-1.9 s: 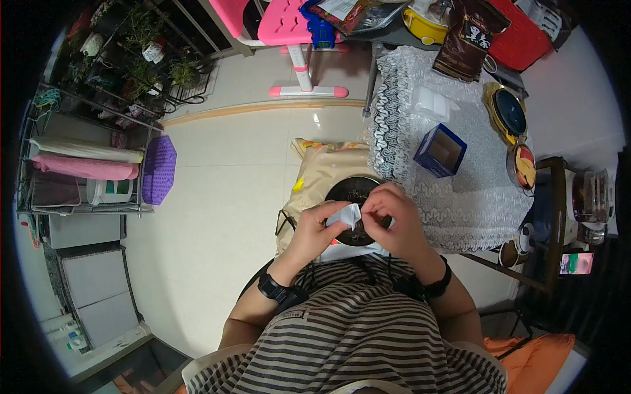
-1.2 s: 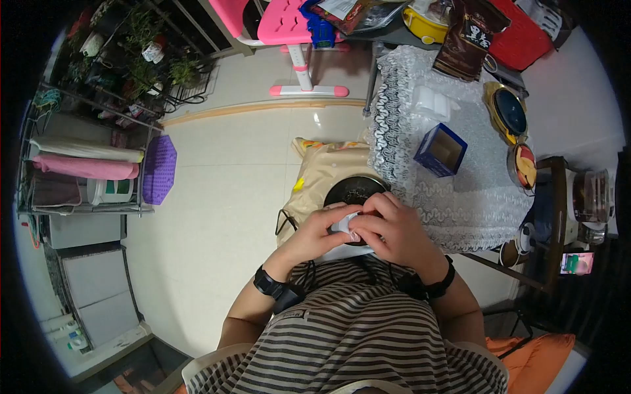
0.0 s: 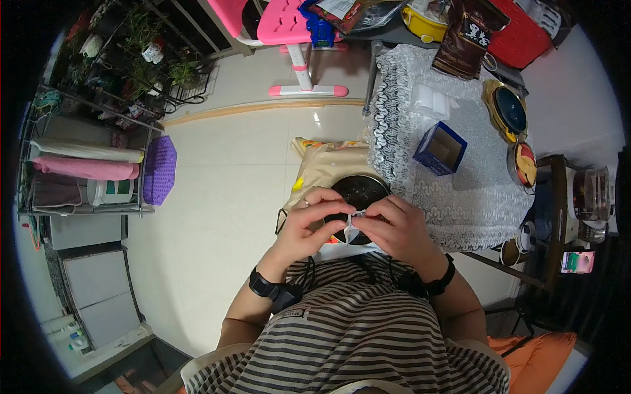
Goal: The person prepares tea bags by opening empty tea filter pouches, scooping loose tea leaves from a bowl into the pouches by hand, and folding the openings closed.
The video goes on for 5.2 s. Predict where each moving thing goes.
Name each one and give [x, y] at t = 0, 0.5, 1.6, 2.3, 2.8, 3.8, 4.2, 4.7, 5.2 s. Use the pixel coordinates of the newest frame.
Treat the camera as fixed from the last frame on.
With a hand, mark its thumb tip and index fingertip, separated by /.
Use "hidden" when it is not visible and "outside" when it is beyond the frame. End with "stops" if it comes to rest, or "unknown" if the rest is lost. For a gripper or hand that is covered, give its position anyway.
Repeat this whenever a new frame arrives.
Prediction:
white tea filter pouch: [351, 228] [352, 244] [345, 222] [329, 212] [338, 206] [351, 209] stops
left hand: [346, 233]/[349, 209] [353, 235]/[358, 232] [338, 228]/[349, 210] [325, 221]/[336, 197] [332, 216]/[340, 191] [344, 221]/[353, 195] [349, 221]/[356, 196] [346, 222]/[353, 199] [352, 221]/[357, 197]
right hand: [365, 230]/[357, 221] [367, 241]/[368, 238] [370, 228]/[367, 224] [365, 219]/[363, 211] [367, 210]/[366, 199] [365, 214]/[370, 200] [366, 214]/[371, 199] [381, 212]/[373, 209] [359, 225]/[363, 205]

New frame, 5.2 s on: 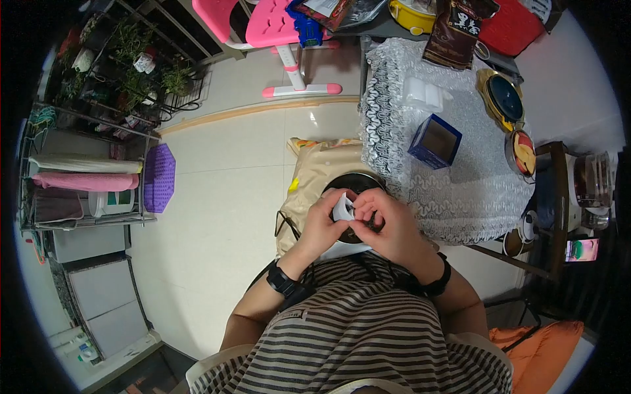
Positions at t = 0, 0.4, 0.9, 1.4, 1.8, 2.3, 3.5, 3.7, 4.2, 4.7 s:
white tea filter pouch: [342, 208] [342, 208] [339, 206] [327, 198] [328, 202] [326, 202] [340, 206] stops
left hand: [349, 220]/[352, 195] [349, 220]/[351, 193] [348, 215]/[348, 192] [325, 207]/[325, 183] [325, 211]/[325, 189] [322, 211]/[322, 190] [338, 216]/[342, 192] [338, 215]/[341, 192] [347, 216]/[346, 194] [351, 218]/[351, 197]
right hand: [354, 224]/[357, 204] [354, 225]/[355, 206] [360, 215]/[365, 195] [361, 217]/[359, 207] [359, 226]/[354, 208] [360, 215]/[356, 207] stops

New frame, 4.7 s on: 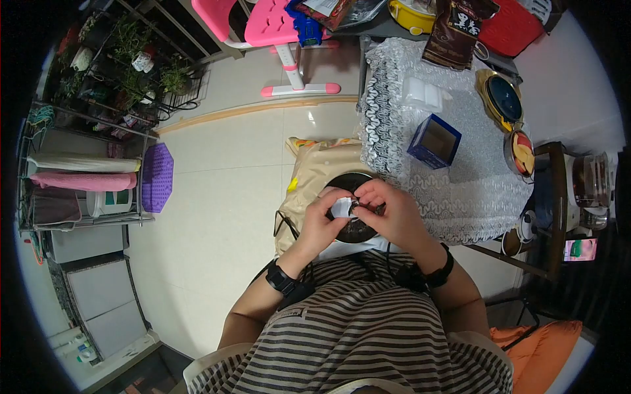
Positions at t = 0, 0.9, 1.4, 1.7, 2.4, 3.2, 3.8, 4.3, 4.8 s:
white tea filter pouch: [342, 208] [355, 213] [354, 204] [352, 200] [348, 215] [344, 209] [345, 210] [337, 198] [324, 196]
left hand: [350, 218]/[351, 197] [349, 214]/[350, 207] [343, 206]/[344, 202] [344, 210]/[345, 204] [347, 212]/[347, 208] [356, 221]/[358, 196] [356, 218]/[354, 198] [344, 209]/[344, 188] [329, 204]/[325, 187]
right hand: [357, 211]/[362, 194] [363, 214]/[361, 195] [366, 217]/[363, 200] [358, 209]/[359, 202] [359, 228]/[356, 215] [358, 223]/[352, 210] [361, 207]/[362, 200] [375, 200]/[375, 193] [352, 213]/[352, 202]

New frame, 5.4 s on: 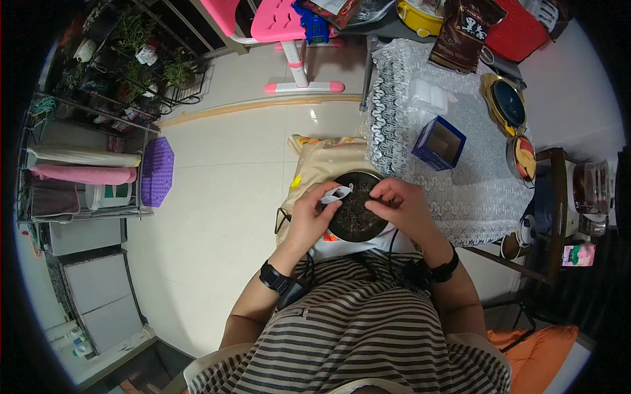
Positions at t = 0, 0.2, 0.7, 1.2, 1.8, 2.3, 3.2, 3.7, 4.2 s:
white tea filter pouch: [335, 194] [340, 198] [344, 202] [345, 204] [347, 204] [348, 206] [348, 207] [346, 207] [353, 198]
left hand: [338, 204]/[337, 186] [341, 208]/[342, 189] [349, 210]/[349, 191] [349, 212]/[350, 192] [348, 212]/[350, 194] [355, 212]/[354, 194] [353, 208]/[351, 203] [350, 204]/[351, 199] [353, 206]/[350, 196]
right hand: [368, 206]/[373, 197] [365, 203]/[370, 190] [364, 205]/[362, 198] [366, 203]/[362, 195] [368, 202]/[367, 192] [366, 203]/[367, 196] [368, 206]/[368, 199] [364, 213]/[361, 203] [363, 208]/[363, 196]

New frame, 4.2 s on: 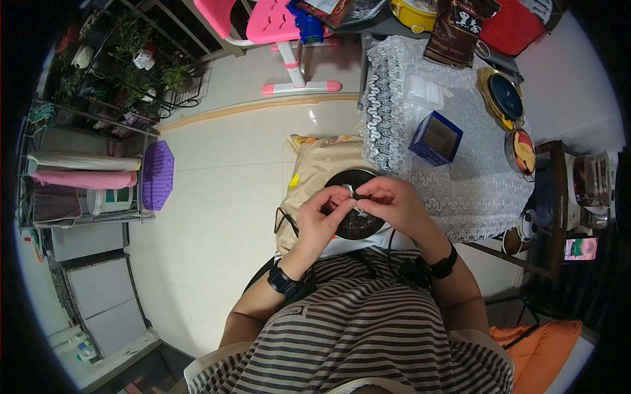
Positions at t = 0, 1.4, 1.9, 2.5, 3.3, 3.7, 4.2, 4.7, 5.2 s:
white tea filter pouch: [350, 195] [346, 194] [350, 193] [358, 197] [353, 194] [359, 197] [360, 206] [358, 195] [354, 194]
right hand: [360, 205]/[360, 193] [362, 203]/[365, 193] [365, 212]/[362, 206] [371, 207]/[372, 194] [364, 201]/[370, 189] [365, 199]/[374, 195] [365, 202]/[368, 199] stops

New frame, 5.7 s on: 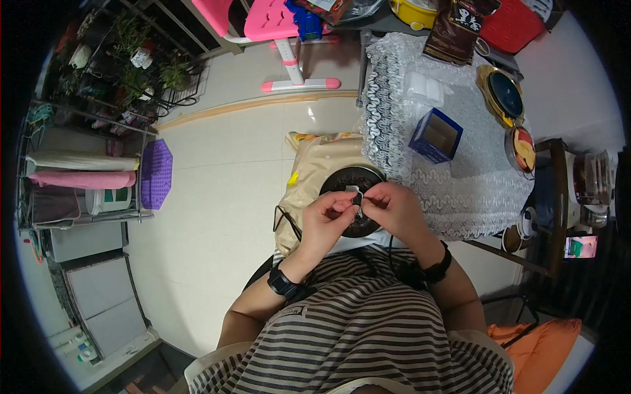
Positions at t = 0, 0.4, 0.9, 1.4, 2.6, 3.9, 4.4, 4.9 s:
white tea filter pouch: [354, 192] [363, 188] [360, 186] [363, 186] [353, 196] [345, 198] [345, 198] [342, 211]
left hand: [354, 208]/[354, 193] [350, 209]/[352, 193] [352, 210]/[350, 191] [355, 210]/[353, 197] [354, 211]/[354, 207] [338, 196]/[350, 198] [337, 201]/[349, 194] [354, 229]/[361, 215]
right hand: [366, 202]/[369, 198] [365, 201]/[368, 199] [363, 204]/[365, 200] [361, 202]/[364, 201] [363, 206]/[370, 202] [356, 213]/[360, 203] [360, 210]/[365, 203] [361, 219]/[358, 211]

